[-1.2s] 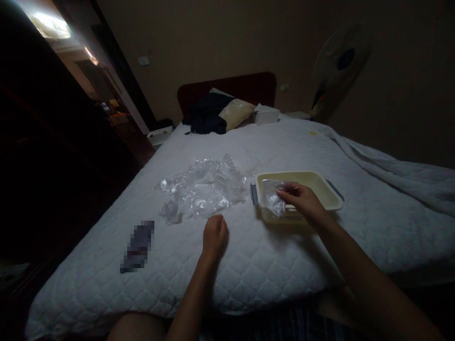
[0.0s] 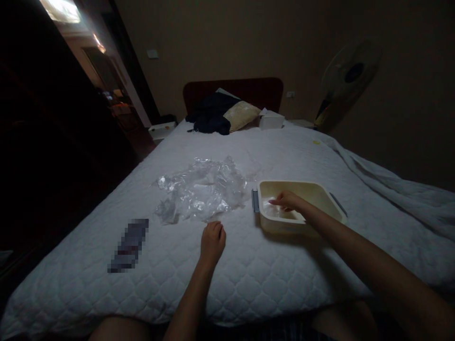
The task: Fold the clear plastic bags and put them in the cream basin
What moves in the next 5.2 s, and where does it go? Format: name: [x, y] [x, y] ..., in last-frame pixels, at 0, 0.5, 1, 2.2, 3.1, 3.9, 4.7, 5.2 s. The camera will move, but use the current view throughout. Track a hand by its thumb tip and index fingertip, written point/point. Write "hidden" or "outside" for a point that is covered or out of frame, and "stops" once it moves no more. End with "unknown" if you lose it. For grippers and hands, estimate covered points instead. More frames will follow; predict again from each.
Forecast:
clear plastic bag: hidden hidden hidden [216, 215] [227, 242] [220, 246] [217, 249] [208, 243]
crumpled clear plastic bag: hidden hidden hidden hidden [226, 221] [225, 227] [225, 228] [219, 214]
left hand: [222, 229]/[225, 226] [222, 230]/[225, 226] [221, 230]/[225, 227] [216, 237]/[220, 233] [210, 248]/[215, 241] [196, 243]/[201, 240] [190, 244]/[199, 241] [196, 250]/[194, 245]
right hand: [269, 201]/[278, 203] [266, 204]/[266, 207] [252, 186]/[251, 189] [229, 214]/[227, 212] [241, 227]/[239, 227] [246, 227]/[248, 225] [235, 232]/[234, 226] [226, 204]/[223, 200]

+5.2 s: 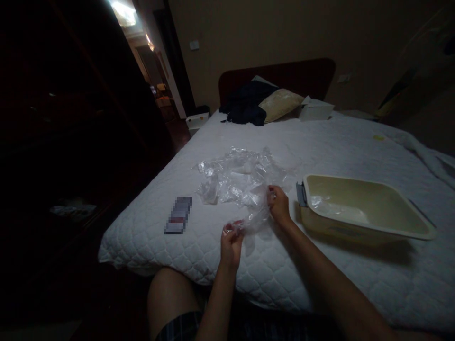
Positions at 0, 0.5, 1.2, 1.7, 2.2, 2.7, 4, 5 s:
clear plastic bag: [249, 226] [247, 227] [256, 241] [257, 242] [255, 241] [246, 240] [262, 239] [254, 262]
crumpled clear plastic bag: [259, 202] [255, 197] [251, 209] [253, 188] [250, 191] [250, 191] hidden hidden
left hand: [237, 230]/[235, 226] [234, 225]/[235, 225] [240, 226]/[249, 228] [241, 227]/[250, 231] [232, 226]/[248, 229] [228, 226]/[241, 224] [236, 226]/[241, 228] [237, 225]/[242, 227]
right hand: [267, 193]/[264, 189] [263, 185]/[261, 181] [257, 210]/[256, 198] [258, 181]/[257, 178] [256, 191]/[257, 185] [256, 239]/[253, 233] [275, 222]/[273, 222] [247, 229]/[245, 224]

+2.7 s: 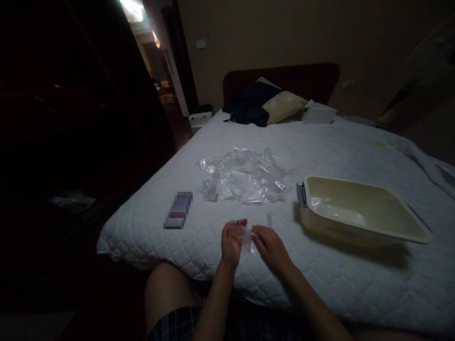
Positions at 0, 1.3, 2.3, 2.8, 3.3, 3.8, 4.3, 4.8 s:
clear plastic bag: [245, 238] [260, 237] [252, 259] [255, 242] [260, 245] [257, 239] stops
left hand: [228, 223]/[240, 222] [235, 224]/[240, 225] [236, 223]/[241, 225] [225, 222]/[240, 224] [246, 223]/[246, 225] [242, 208]/[243, 215] [242, 211]/[239, 220] [242, 213]/[237, 219]
right hand: [255, 236]/[252, 231] [274, 221]/[272, 221] [246, 227]/[244, 221] [269, 208]/[269, 211] [272, 218]/[273, 223] [273, 212]/[270, 214] stops

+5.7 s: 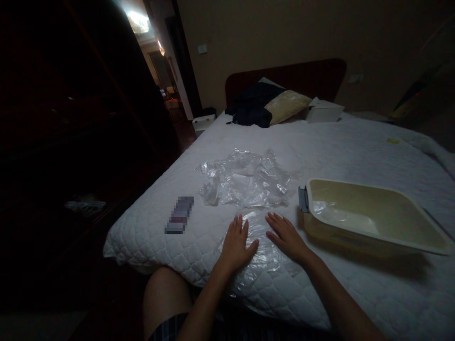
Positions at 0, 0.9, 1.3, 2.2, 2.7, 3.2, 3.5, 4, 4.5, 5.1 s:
left hand: [256, 243]/[251, 223] [260, 256]/[262, 238] [259, 256]/[262, 238] [232, 243]/[238, 234] [202, 232]/[203, 227] [214, 235]/[217, 227] [225, 237]/[229, 228] [229, 231]/[229, 233] [229, 234]/[230, 234] [231, 233]/[234, 232]
right hand: [269, 235]/[265, 219] [274, 249]/[273, 250] [287, 290]/[280, 293] [279, 290]/[272, 286] [218, 261]/[219, 252] [225, 241]/[221, 243] [236, 229]/[234, 232] [244, 228]/[242, 229] [244, 232]/[240, 230] [247, 232]/[243, 231]

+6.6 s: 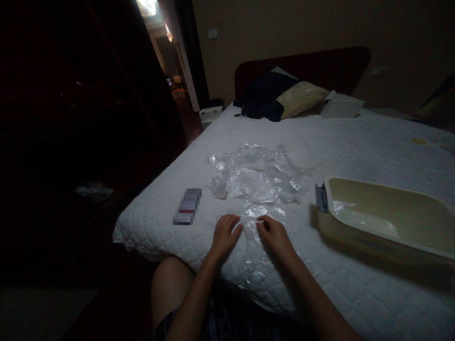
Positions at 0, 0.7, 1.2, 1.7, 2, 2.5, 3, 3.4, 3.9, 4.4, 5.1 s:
clear plastic bag: [261, 247] [262, 246] [262, 246] [262, 246] [262, 246] [264, 246] [271, 247] [278, 246] [275, 244] [277, 244] [273, 242]
left hand: [242, 226]/[242, 219] [240, 221]/[247, 223] [246, 223]/[245, 223] [250, 226]/[249, 223] [246, 230]/[250, 222] [251, 246]/[254, 235] [248, 244]/[254, 233] [266, 254]/[274, 245] [295, 274]/[301, 262] [293, 277]/[301, 264] [296, 280]/[299, 267]
right hand: [259, 224]/[256, 221] [261, 225]/[257, 224] [262, 224]/[260, 217] [263, 226]/[262, 229] [262, 226]/[261, 228] [263, 214]/[259, 218] [296, 218]/[292, 218] [326, 257]/[322, 250] [322, 268]/[314, 260] [312, 257]/[309, 258] [293, 245]/[293, 242]

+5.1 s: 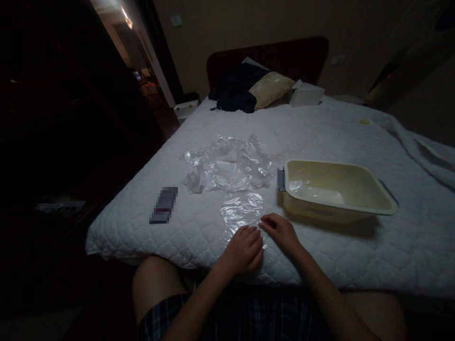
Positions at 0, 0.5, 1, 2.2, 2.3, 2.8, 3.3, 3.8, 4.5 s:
left hand: [262, 252]/[265, 241] [257, 245]/[258, 234] [264, 248]/[261, 231] [224, 202]/[223, 205] [224, 202]/[223, 205] [226, 204]/[223, 205] [227, 205]/[225, 205] [226, 207]/[225, 206] [223, 209]/[225, 208]
right hand: [261, 224]/[261, 222] [271, 219]/[265, 222] [271, 218]/[264, 221] [264, 205]/[265, 208] [261, 204]/[262, 208] [260, 207]/[262, 206] [260, 207]/[260, 206] [260, 208]/[260, 207] [264, 209]/[262, 208]

